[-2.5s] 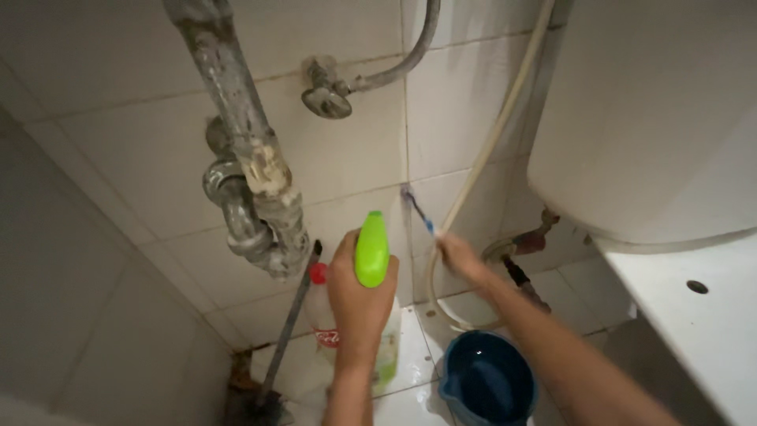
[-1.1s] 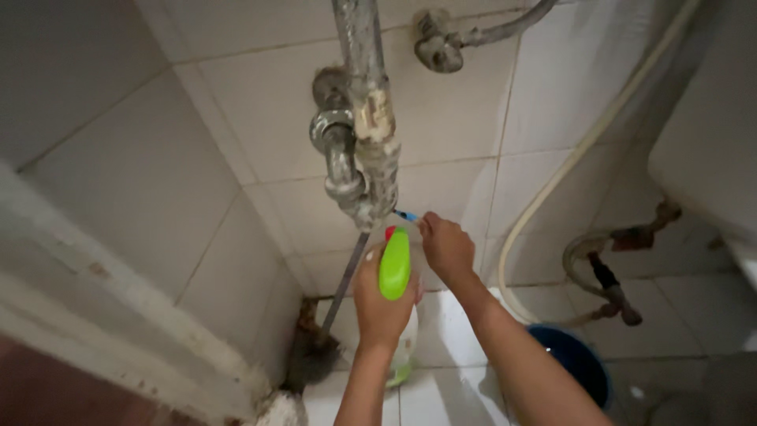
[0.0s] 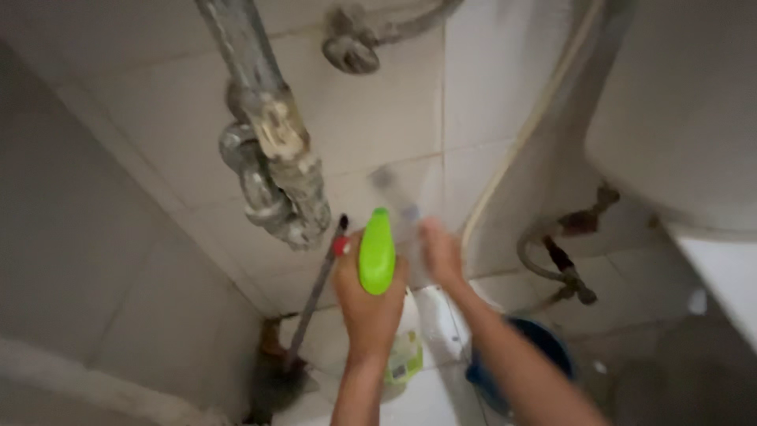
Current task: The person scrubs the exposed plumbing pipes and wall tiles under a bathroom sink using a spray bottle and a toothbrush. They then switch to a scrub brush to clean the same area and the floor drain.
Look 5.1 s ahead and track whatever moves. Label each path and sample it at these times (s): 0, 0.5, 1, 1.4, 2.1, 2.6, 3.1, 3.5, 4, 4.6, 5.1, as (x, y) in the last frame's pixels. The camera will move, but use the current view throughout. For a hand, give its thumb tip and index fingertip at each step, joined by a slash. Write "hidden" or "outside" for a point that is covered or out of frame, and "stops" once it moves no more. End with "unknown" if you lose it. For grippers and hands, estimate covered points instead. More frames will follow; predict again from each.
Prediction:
spray bottle with green trigger head: (388, 296) (419, 293) (381, 313) (368, 327) outside outside outside outside outside outside outside
blue and black toothbrush: (409, 211) (459, 210) (446, 222) (421, 246) outside outside stops
white scrub brush with brown handle: hidden (340, 374) (340, 374) (340, 374) (340, 374) (316, 391) outside stops
long gray-handled toilet brush: (307, 314) (307, 314) (307, 314) (307, 314) (307, 314) (307, 314) (292, 318) outside outside hidden hidden
left hand: (399, 256)/(386, 234) (428, 252)/(416, 228) (401, 265)/(393, 252) (378, 283)/(366, 263) outside outside outside outside outside outside outside
right hand: (425, 224)/(422, 227) (459, 227)/(451, 241) (453, 226)/(451, 216) (427, 238)/(418, 244) outside (304, 398)/(297, 384) (295, 313)/(308, 295) outside/(209, 425) outside outside (328, 285)/(352, 259)

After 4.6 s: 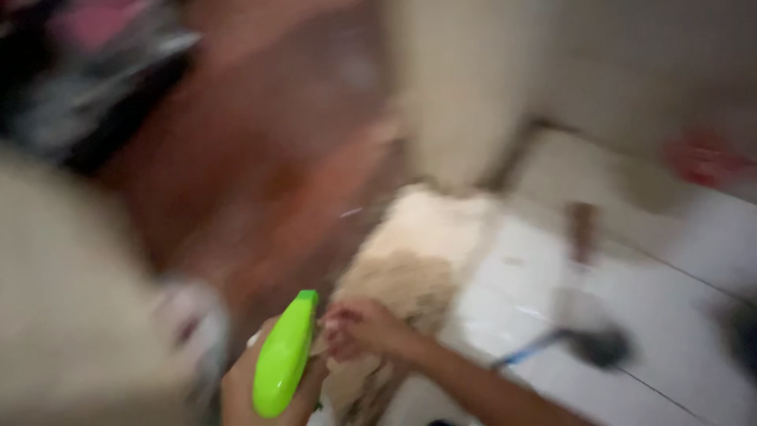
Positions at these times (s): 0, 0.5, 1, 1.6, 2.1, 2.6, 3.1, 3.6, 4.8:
spray bottle with green trigger head: (286, 367) (558, 257) (330, 308) (197, 264) (289, 199) (582, 207) outside outside (596, 155)
clear Coca-Cola bottle with red cap: (700, 161) (700, 161) (522, 151) (265, 153) (353, 49) outside stops
left hand: (328, 351)/(311, 309) (587, 241)/(568, 223) (347, 268)/(312, 227) (207, 221)/(166, 187) (329, 185)/(313, 145) (620, 200)/(621, 167) outside outside (644, 135)/(651, 112)
right hand: (333, 322)/(328, 323) (684, 85)/(740, 72) (533, 93)/(568, 65) (245, 95)/(258, 86) (330, 121)/(326, 75) (624, 244)/(628, 240) (724, 287)/(717, 297) (691, 311)/(689, 311) (491, 266)/(490, 258)

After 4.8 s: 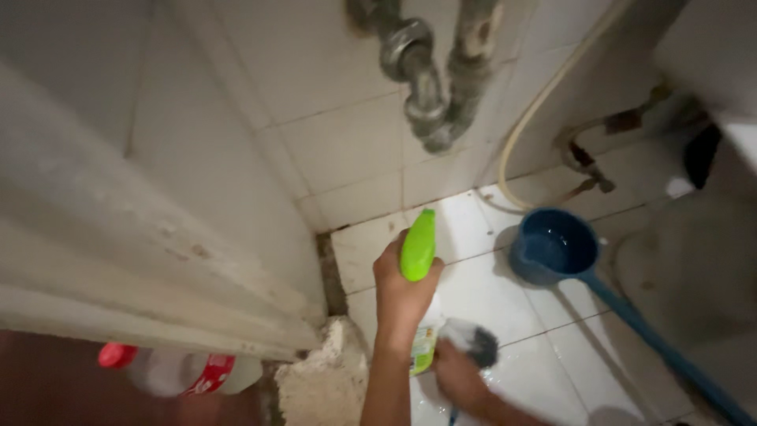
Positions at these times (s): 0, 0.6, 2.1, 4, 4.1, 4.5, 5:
spray bottle with green trigger head: (419, 290) (388, 323) (348, 341) (711, 22) outside (702, 8) outside
blue and black toothbrush: (453, 414) (462, 308) (400, 377) hidden hidden hidden hidden
white scrub brush with brown handle: (459, 336) hidden (458, 324) hidden (640, 148) (590, 11) (616, 2)
left hand: (433, 257)/(425, 236) (432, 284)/(427, 275) (390, 294)/(381, 281) outside outside outside outside
right hand: (428, 371)/(423, 361) (481, 321)/(475, 314) (406, 336)/(390, 317) unknown

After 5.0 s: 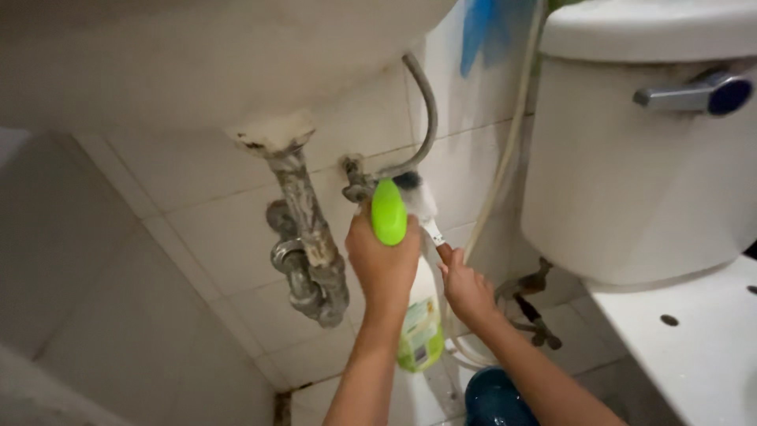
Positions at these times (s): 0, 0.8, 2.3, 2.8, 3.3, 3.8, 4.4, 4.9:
spray bottle with green trigger head: (407, 275) (402, 341) (349, 342) (354, 336) (408, 349) (404, 376) (390, 399) (389, 389)
white scrub brush with brown handle: (433, 232) (426, 173) (415, 215) (464, 236) (474, 206) (442, 248) (410, 301) (443, 288)
left hand: (410, 218)/(394, 213) (415, 297)/(398, 273) (369, 292)/(343, 272) (378, 304)/(351, 272) (420, 315)/(405, 291) (403, 335)/(383, 315) (393, 358)/(378, 336) (396, 354)/(385, 336)
right hand: (438, 258)/(447, 249) (436, 210)/(447, 204) (430, 244)/(436, 234) (451, 248)/(453, 239) (475, 233)/(473, 244) (452, 276)/(448, 279) (435, 319)/(439, 309) (453, 315)/(453, 308)

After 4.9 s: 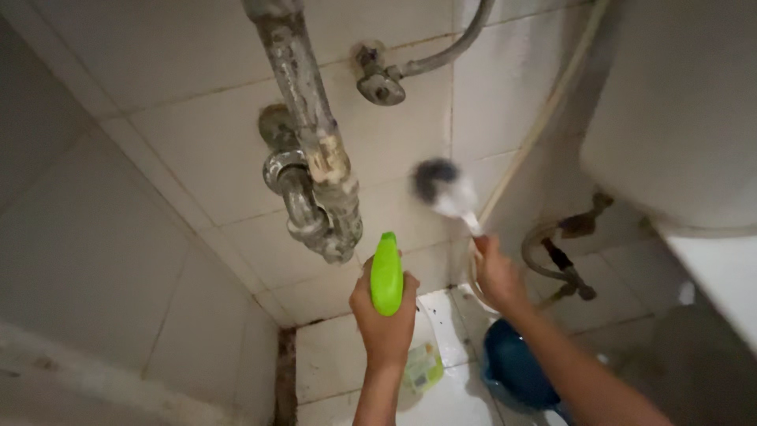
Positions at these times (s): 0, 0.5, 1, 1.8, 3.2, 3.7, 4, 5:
spray bottle with green trigger head: (401, 314) (407, 308) (444, 295) (441, 314) (163, 174) (25, 271) outside outside
white scrub brush with brown handle: (466, 215) (498, 228) (452, 225) (456, 225) (405, 269) (277, 275) (185, 104) (205, 182)
left hand: (412, 276)/(400, 257) (423, 276)/(417, 255) (458, 271)/(455, 244) (450, 284)/(440, 259) (172, 106)/(146, 91) (9, 151)/outside outside outside
right hand: (475, 244)/(475, 237) (474, 255)/(467, 272) (456, 263)/(467, 261) (457, 264)/(464, 258) (420, 305)/(435, 305) (284, 325)/(314, 343) (168, 158)/(207, 167) (201, 224)/(228, 249)

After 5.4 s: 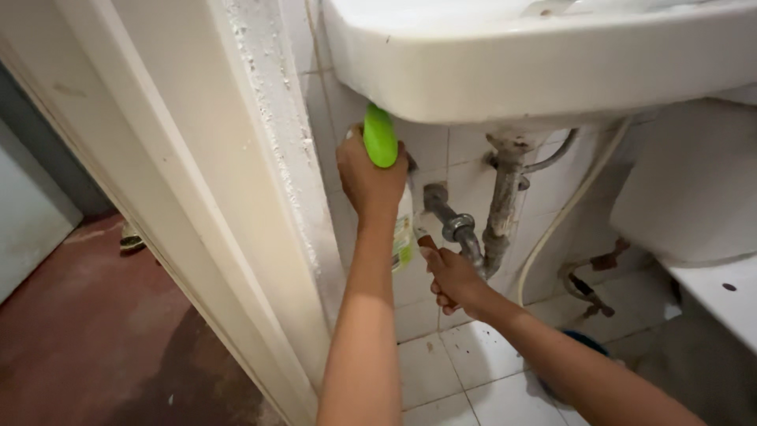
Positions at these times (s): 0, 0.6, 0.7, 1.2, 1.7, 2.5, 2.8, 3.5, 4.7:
spray bottle with green trigger head: (390, 189) (382, 185) (394, 181) (386, 227) (381, 231) (381, 239) (382, 239) (369, 237) (380, 227)
white scrub brush with brown handle: (420, 231) (428, 230) (426, 232) (420, 195) (407, 169) (404, 190) (404, 180) (396, 168) (397, 174)
left hand: (400, 145)/(374, 132) (402, 153)/(376, 124) (407, 154)/(379, 123) (385, 171)/(361, 167) (386, 179)/(366, 176) (385, 184)/(364, 178) (387, 182)/(362, 176) (377, 184)/(353, 172) (384, 187)/(359, 169)
right hand: (424, 247)/(430, 269) (431, 250)/(442, 274) (432, 249)/(441, 275) (419, 206)/(417, 211) (407, 191)/(415, 199) (406, 203)/(406, 206) (408, 205)/(409, 205) (401, 194)/(404, 205) (406, 217)/(409, 200)

